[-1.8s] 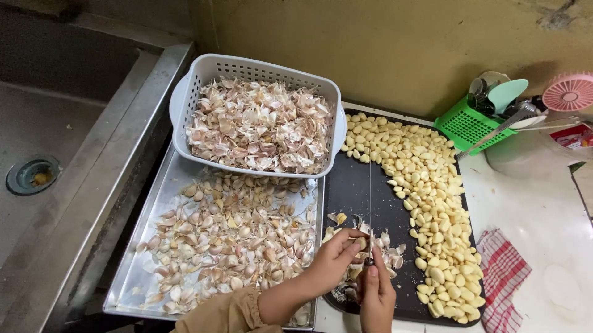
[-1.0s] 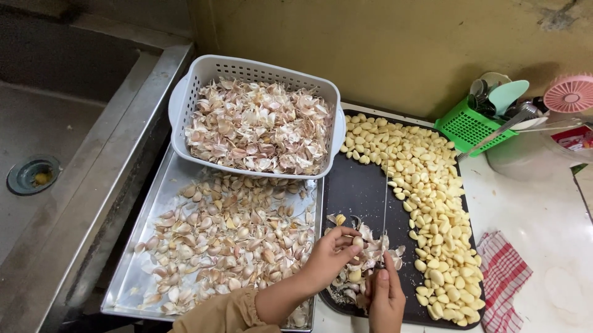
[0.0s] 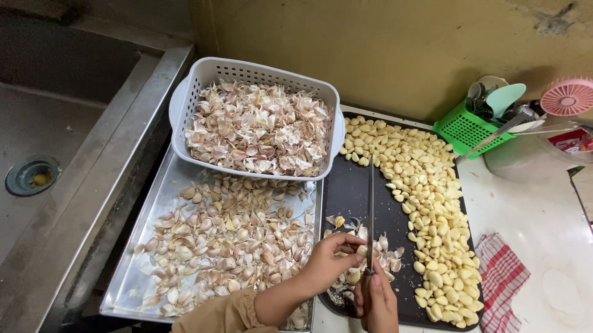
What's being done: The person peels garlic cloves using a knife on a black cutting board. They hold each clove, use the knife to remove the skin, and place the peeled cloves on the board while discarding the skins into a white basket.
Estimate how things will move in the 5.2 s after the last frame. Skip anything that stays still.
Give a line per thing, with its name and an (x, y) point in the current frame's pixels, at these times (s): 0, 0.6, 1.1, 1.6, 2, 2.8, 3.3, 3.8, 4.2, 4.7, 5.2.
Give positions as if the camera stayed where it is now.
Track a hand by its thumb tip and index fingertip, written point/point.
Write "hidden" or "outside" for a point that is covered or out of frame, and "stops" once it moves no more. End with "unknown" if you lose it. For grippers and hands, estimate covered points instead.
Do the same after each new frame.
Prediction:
long kitchen knife with wooden handle: (371, 231) (384, 235) (386, 237) (397, 242) (391, 243) (391, 256) (391, 256) (382, 247) (367, 240) (355, 234) (353, 231)
garlic clove: hidden hidden hidden hidden hidden hidden (377, 274) (369, 266) (364, 258) (355, 252) (354, 251)
left hand: (362, 257)/(364, 243) (355, 249)/(363, 239) (352, 253)/(354, 246) (351, 265)/(360, 262) (356, 265)/(354, 257) (350, 305)/(351, 301) (370, 281)/(374, 266) (369, 264)/(365, 257) (361, 254)/(359, 249) (352, 251)/(350, 245) (353, 250)/(351, 247)
right hand: (376, 274)/(369, 254) (386, 273)/(376, 254) (389, 274)/(375, 262) (375, 274)/(375, 276) (374, 278)/(379, 289) (376, 283)/(386, 303) (375, 282)/(376, 280) (368, 276)/(366, 265) (367, 276)/(368, 254) (361, 278)/(368, 249) (360, 276)/(364, 249)

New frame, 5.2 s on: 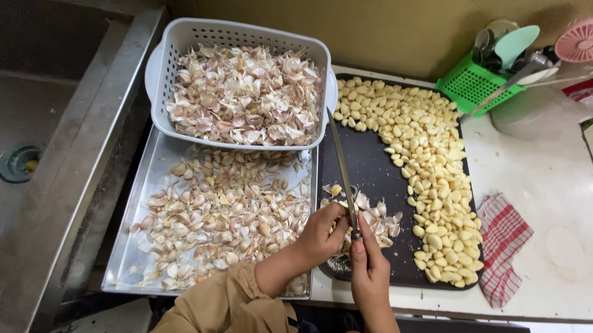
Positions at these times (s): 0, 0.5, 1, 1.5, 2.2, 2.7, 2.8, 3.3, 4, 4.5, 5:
long kitchen knife with wooden handle: (349, 200) (361, 205) (382, 209) (378, 210) (398, 209) (368, 210) (365, 210) (367, 210) (375, 207) (368, 209) (369, 210)
garlic clove: (350, 220) (356, 220) (364, 223) (361, 222) (363, 221) (362, 220) (360, 219) (360, 220) (363, 219) (361, 220) (358, 223)
left hand: (349, 220)/(346, 216) (352, 225)/(350, 221) (357, 224)/(360, 221) (361, 229)/(367, 214) (356, 220)/(366, 216) (359, 225)/(365, 221) (360, 224)/(364, 223) (359, 225)/(361, 225) (358, 221)/(363, 220) (359, 224)/(364, 221) (362, 230)/(365, 216)
right hand: (357, 244)/(361, 218) (366, 246)/(367, 223) (384, 250)/(363, 232) (380, 251)/(366, 229) (396, 242)/(387, 220) (374, 254)/(381, 225) (373, 255)/(373, 227) (373, 255)/(369, 227) (378, 249)/(374, 227) (373, 252)/(369, 228) (374, 253)/(368, 227)

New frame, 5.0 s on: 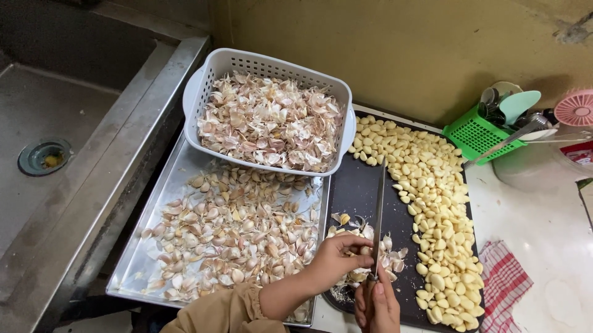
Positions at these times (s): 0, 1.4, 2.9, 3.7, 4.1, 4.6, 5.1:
long kitchen knife with wooden handle: (376, 240) (374, 238) (388, 237) (418, 241) (376, 237) (422, 243) (398, 236)
left hand: (371, 260)/(374, 246) (366, 251)/(369, 243) (362, 241)/(370, 235) (368, 256)/(365, 247) (366, 250)/(361, 240) (366, 253)/(372, 245) (364, 250)/(364, 240)
right hand: (379, 284)/(374, 258) (377, 282)/(376, 261) (389, 277)/(370, 261) (413, 281)/(401, 256) (377, 279)/(373, 257) (417, 280)/(411, 259) (398, 278)/(391, 256)

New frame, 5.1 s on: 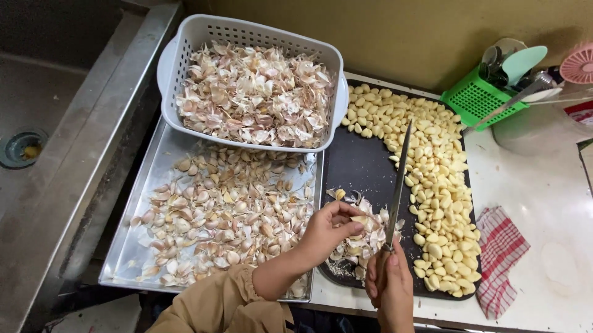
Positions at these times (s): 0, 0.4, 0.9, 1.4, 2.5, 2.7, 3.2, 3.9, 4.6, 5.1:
long kitchen knife with wooden handle: (394, 209) (368, 210) (375, 209) (363, 213) (387, 213) (394, 213) (370, 214) (390, 222) (376, 221) (374, 215)
garlic clove: (361, 221) (365, 222) (362, 220) (360, 220) (359, 220) (357, 216) (362, 226) (347, 217) hidden hidden
left hand: (359, 225)/(359, 216) (360, 225)/(366, 211) (356, 220)/(358, 200) (356, 222)/(361, 210) (356, 221)/(361, 211) (354, 218)/(353, 210) (361, 230)/(361, 224) (337, 239)/(349, 234) (341, 253)/(345, 244) (343, 242)/(347, 237)
right hand: (394, 251)/(388, 230) (377, 250)/(378, 222) (381, 252)/(374, 229) (368, 252)/(369, 226) (390, 252)/(379, 228) (394, 252)/(382, 230) (379, 255)/(369, 227) (390, 259)/(388, 237) (378, 260)/(376, 242) (377, 254)/(374, 234)

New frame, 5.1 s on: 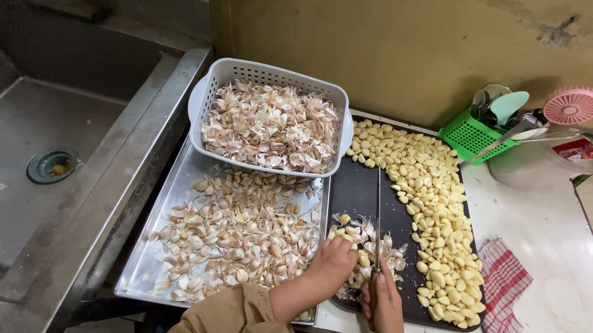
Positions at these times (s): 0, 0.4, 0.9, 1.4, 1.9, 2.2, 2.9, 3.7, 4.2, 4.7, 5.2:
long kitchen knife with wooden handle: (377, 239) (380, 240) (374, 237) (361, 234) (358, 234) (361, 231) (365, 235) (387, 238) (383, 237) (403, 239) (395, 243)
garlic clove: hidden (367, 258) (370, 248) (360, 245) (357, 246) (358, 245) (362, 251) (369, 248) (369, 247) (367, 249) (365, 242)
left hand: (348, 263)/(351, 258) (369, 269)/(363, 255) (367, 254)/(372, 243) (360, 247)/(367, 238) (358, 249)/(363, 240) (360, 250)/(364, 241) (363, 256)/(367, 247) (362, 246)/(370, 243) (369, 257)/(368, 245) (362, 247)/(368, 244) (359, 238)/(370, 231)
right hand: (381, 276)/(377, 257) (383, 279)/(378, 259) (378, 279)/(375, 258) (368, 276)/(374, 249) (365, 273)/(371, 249) (367, 275)/(373, 253) (372, 281)/(375, 258) (390, 277)/(367, 256) (387, 277)/(370, 258) (404, 276)/(384, 255) (397, 266)/(394, 244)

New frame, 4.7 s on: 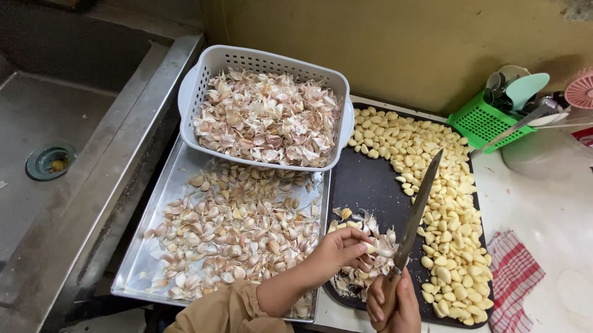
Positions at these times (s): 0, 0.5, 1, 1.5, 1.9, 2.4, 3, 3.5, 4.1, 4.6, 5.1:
long kitchen knife with wooden handle: (408, 237) (398, 241) (364, 237) (363, 234) (372, 230) (393, 236) (443, 264) (443, 260) (430, 258) (378, 248) (364, 244)
garlic clove: hidden hidden hidden hidden hidden hidden hidden hidden hidden (376, 265) (362, 255)
left hand: (364, 245)/(370, 242) (360, 237)/(372, 229) (359, 244)/(373, 240) (362, 247)/(372, 228) (363, 247)/(369, 235) (359, 248)/(364, 239) (354, 240)/(355, 235) (364, 270)/(376, 267) (363, 287)/(375, 272) (375, 272)/(378, 263) (364, 259)/(366, 255)
right hand: (407, 276)/(387, 253) (399, 266)/(397, 242) (374, 274)/(372, 247) (374, 273)/(370, 248) (379, 272)/(375, 250) (395, 272)/(391, 252) (436, 295)/(410, 268) (432, 296)/(408, 271) (423, 294)/(402, 271) (382, 291)/(384, 265) (374, 287)/(381, 261)

